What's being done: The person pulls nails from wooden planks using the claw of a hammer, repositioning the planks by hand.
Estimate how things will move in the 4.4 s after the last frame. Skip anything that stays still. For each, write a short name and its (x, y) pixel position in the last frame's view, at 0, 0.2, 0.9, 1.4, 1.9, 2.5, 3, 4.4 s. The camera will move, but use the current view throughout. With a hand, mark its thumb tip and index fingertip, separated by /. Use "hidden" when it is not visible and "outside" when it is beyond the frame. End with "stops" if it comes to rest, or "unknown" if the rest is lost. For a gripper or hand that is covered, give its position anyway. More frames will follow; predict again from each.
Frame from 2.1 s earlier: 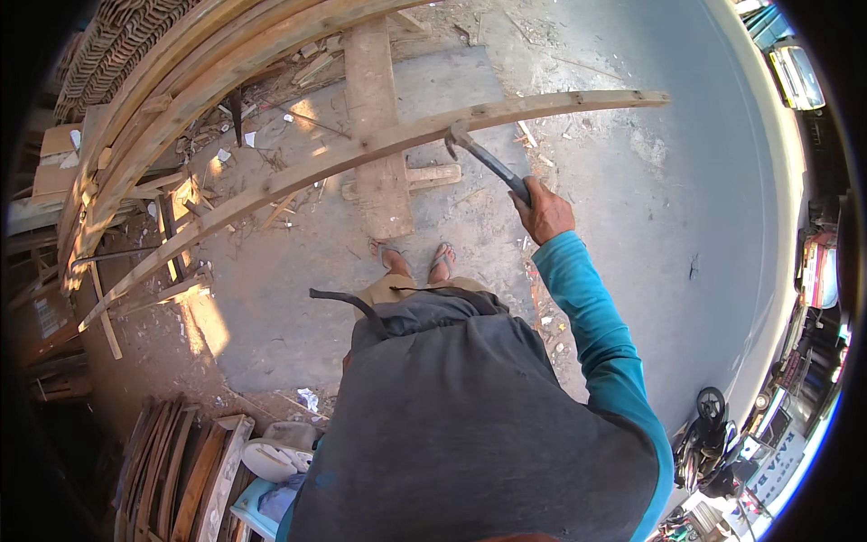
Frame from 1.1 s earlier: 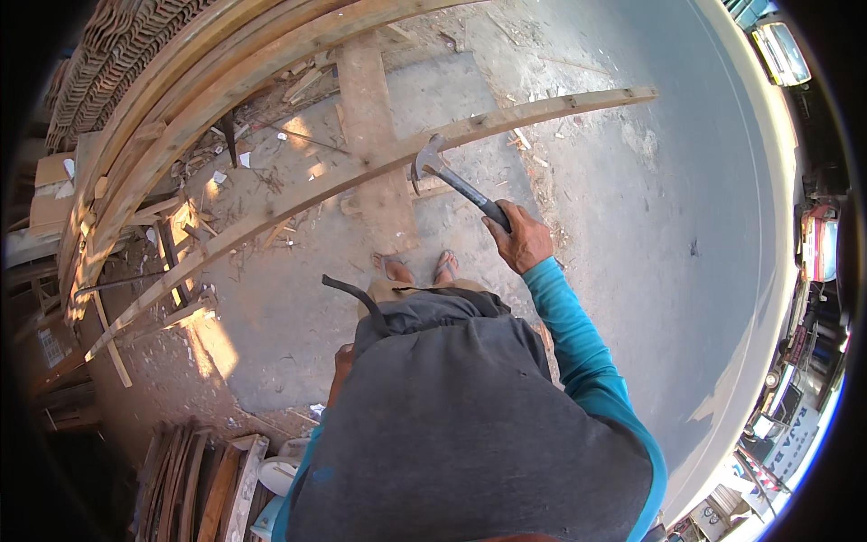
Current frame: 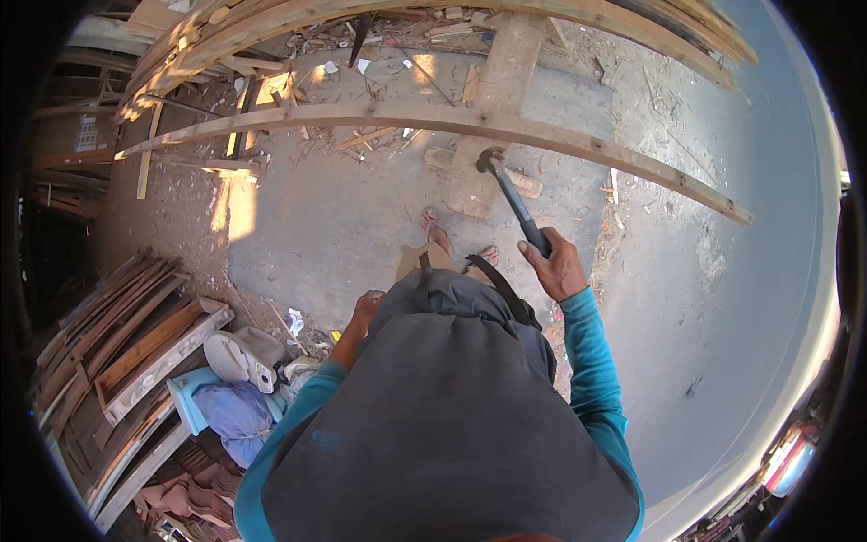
claw hammer: (515, 201) (571, 213) (506, 182) (435, 170) (396, 131) (423, 111) (436, 122) (392, 47)
long narrow wooden plank: (373, 115) (373, 115) (373, 115) (343, 135) (343, 127) (356, 125) (349, 137) (337, 152)
left hand: (386, 295)/(380, 296) (384, 306)/(385, 304) (302, 151)/(282, 126) (332, 136)/(324, 111) (335, 132)/(322, 111) (340, 130)/(328, 107) (334, 138)/(322, 115) (308, 146)/(306, 117)
right hand: (522, 246)/(536, 244) (559, 240)/(564, 251) (490, 200)/(499, 217) (422, 196)/(440, 200) (402, 157)/(424, 159) (418, 145)/(439, 161) (430, 154)/(446, 168) (402, 17)/(414, 21)

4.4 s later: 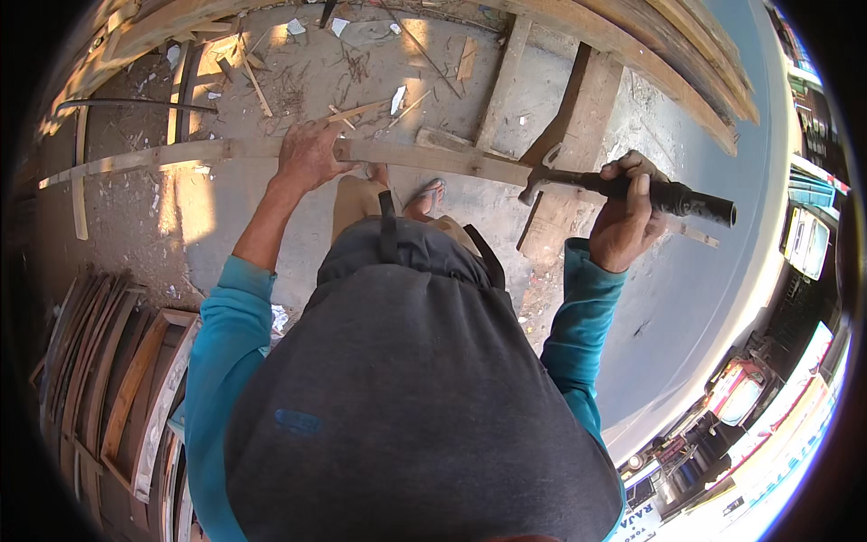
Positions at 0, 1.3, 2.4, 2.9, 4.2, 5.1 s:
claw hammer: (610, 187) (487, 119) (570, 176) (454, 140) (565, 196) (569, 205)
left hand: (350, 172)/(339, 129) (362, 164)/(353, 127) (360, 163)/(350, 128) (363, 163)/(353, 130) (364, 160)/(355, 128) (357, 165)/(347, 138)
right hand: (643, 173)/(638, 167) (445, 83)/(471, 104) (569, 141)/(582, 157) (433, 143)/(455, 142) (596, 143)/(590, 170) (626, 180)/(615, 199)

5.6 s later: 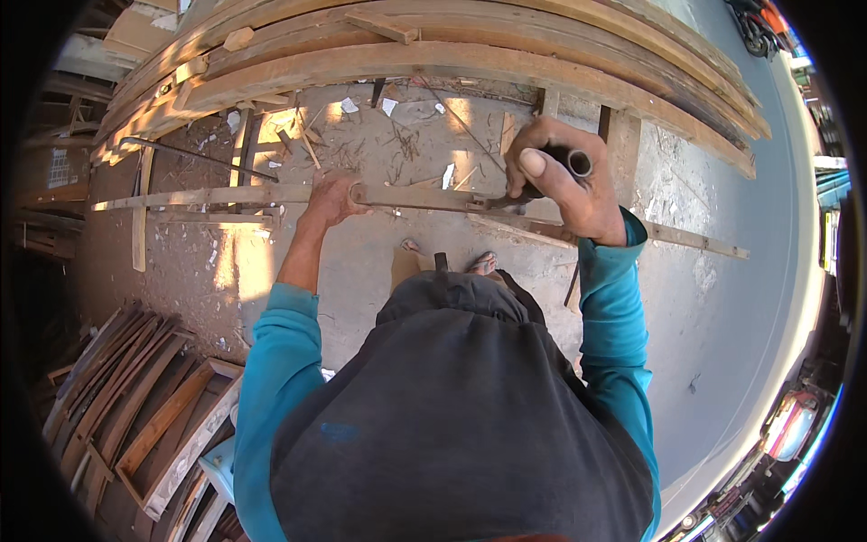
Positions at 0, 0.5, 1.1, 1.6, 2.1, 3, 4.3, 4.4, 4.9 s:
claw hammer: (531, 187) (476, 168) (509, 203) (508, 236) (536, 259) (558, 276) (555, 185) (563, 189) (557, 192)
long narrow wooden plank: (363, 195) (363, 199) (369, 204) (405, 202) (414, 195) (428, 199) (359, 199) stops
left hand: (364, 216)/(355, 184) (369, 217)/(358, 185) (373, 221)/(361, 188) (392, 170)/(368, 201) (390, 166)/(371, 184) (404, 172)/(376, 195) (473, 208)/(474, 232) (462, 165)/(461, 185) (409, 123)/(407, 128)
right hand: (526, 152)/(525, 171) (481, 127)/(520, 166) (570, 185)/(583, 204) (571, 229)/(573, 221) (557, 230)/(579, 232) (574, 245)/(588, 239) (614, 137)/(615, 162) (628, 134)/(628, 169) (598, 164)/(604, 193)

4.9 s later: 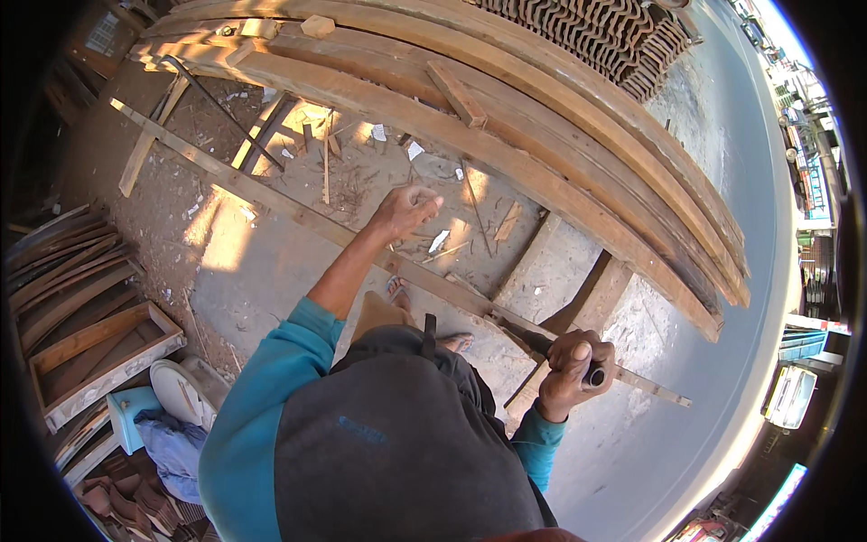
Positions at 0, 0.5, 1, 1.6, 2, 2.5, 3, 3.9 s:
claw hammer: (545, 347) (538, 354) (538, 347) (531, 335) (534, 295) (554, 312) (494, 288) (461, 287)
small wooden block: (240, 53) (240, 53) (240, 56) (239, 60) (259, 74) (451, 325) (497, 350) (500, 336)
left hand: (441, 203)/(435, 203) (360, 190)/(356, 189) (246, 73)/(226, 63) (238, 72)/(231, 62) (259, 85)/(249, 85) (430, 341)/(426, 323) (498, 365)/(493, 341) (514, 327)/(495, 322)
right hand: (587, 344)/(579, 359) (583, 358)/(575, 363) (596, 357)/(576, 374) (591, 343)/(569, 360) (576, 271)/(561, 305) (564, 303)/(552, 303) (448, 199)/(451, 180) (363, 235)/(378, 217)

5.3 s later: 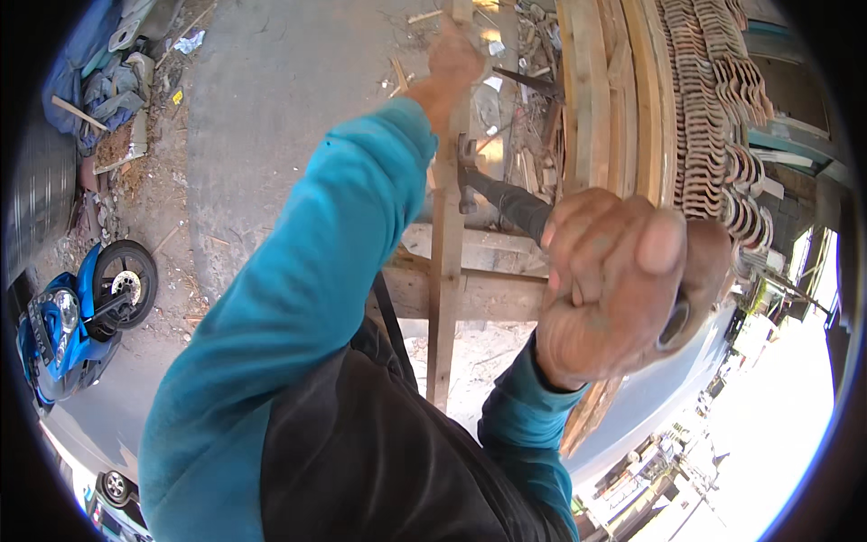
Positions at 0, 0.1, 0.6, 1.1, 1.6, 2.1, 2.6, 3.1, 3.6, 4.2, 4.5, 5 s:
claw hammer: (526, 210) (578, 320) (534, 363) (378, 368) (281, 325) (384, 343) (378, 310) hidden (608, 276) (310, 284) (510, 258) (345, 224)
long narrow wooden plank: (454, 102) (439, 106) (445, 111) (445, 111) (445, 111) (445, 111) (445, 111) (439, 65) (442, 59) (442, 60) (440, 60) (445, 46)
left hand: (470, 49)/(442, 26) (464, 44)/(441, 29) (450, 201)/(419, 171) (394, 248)/(375, 270) (374, 306)/(354, 274) (294, 98)/(281, 100) (281, 84)/(274, 88) (427, 23)/(469, 13) (431, 30)/(468, 18) (434, 28)/(469, 16) (436, 29)/(472, 17) (429, 25)/(463, 15)
right hand: (653, 166)/(621, 198) (744, 302)/(712, 326) (643, 450)/(607, 449) outside/(394, 467) (243, 333)/(278, 315) (375, 324)/(369, 341) (390, 303)/(366, 314) unknown

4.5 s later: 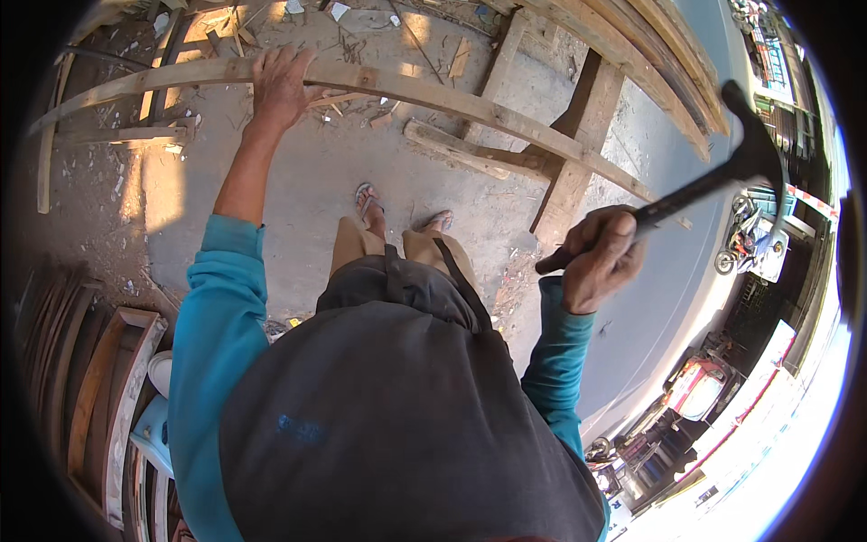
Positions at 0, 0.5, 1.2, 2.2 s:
claw hammer: (664, 209) (514, 212) (331, 368) (350, 237)
long narrow wooden plank: (339, 76) (322, 69) (378, 61) hidden
left hand: (319, 85)/(310, 46) (312, 91)/(304, 55) (317, 183)/(315, 162) (369, 126)/(387, 114)
right hand: (630, 218)/(606, 221) (494, 219)/(491, 233) (350, 357)/(344, 360) (340, 241)/(348, 247)

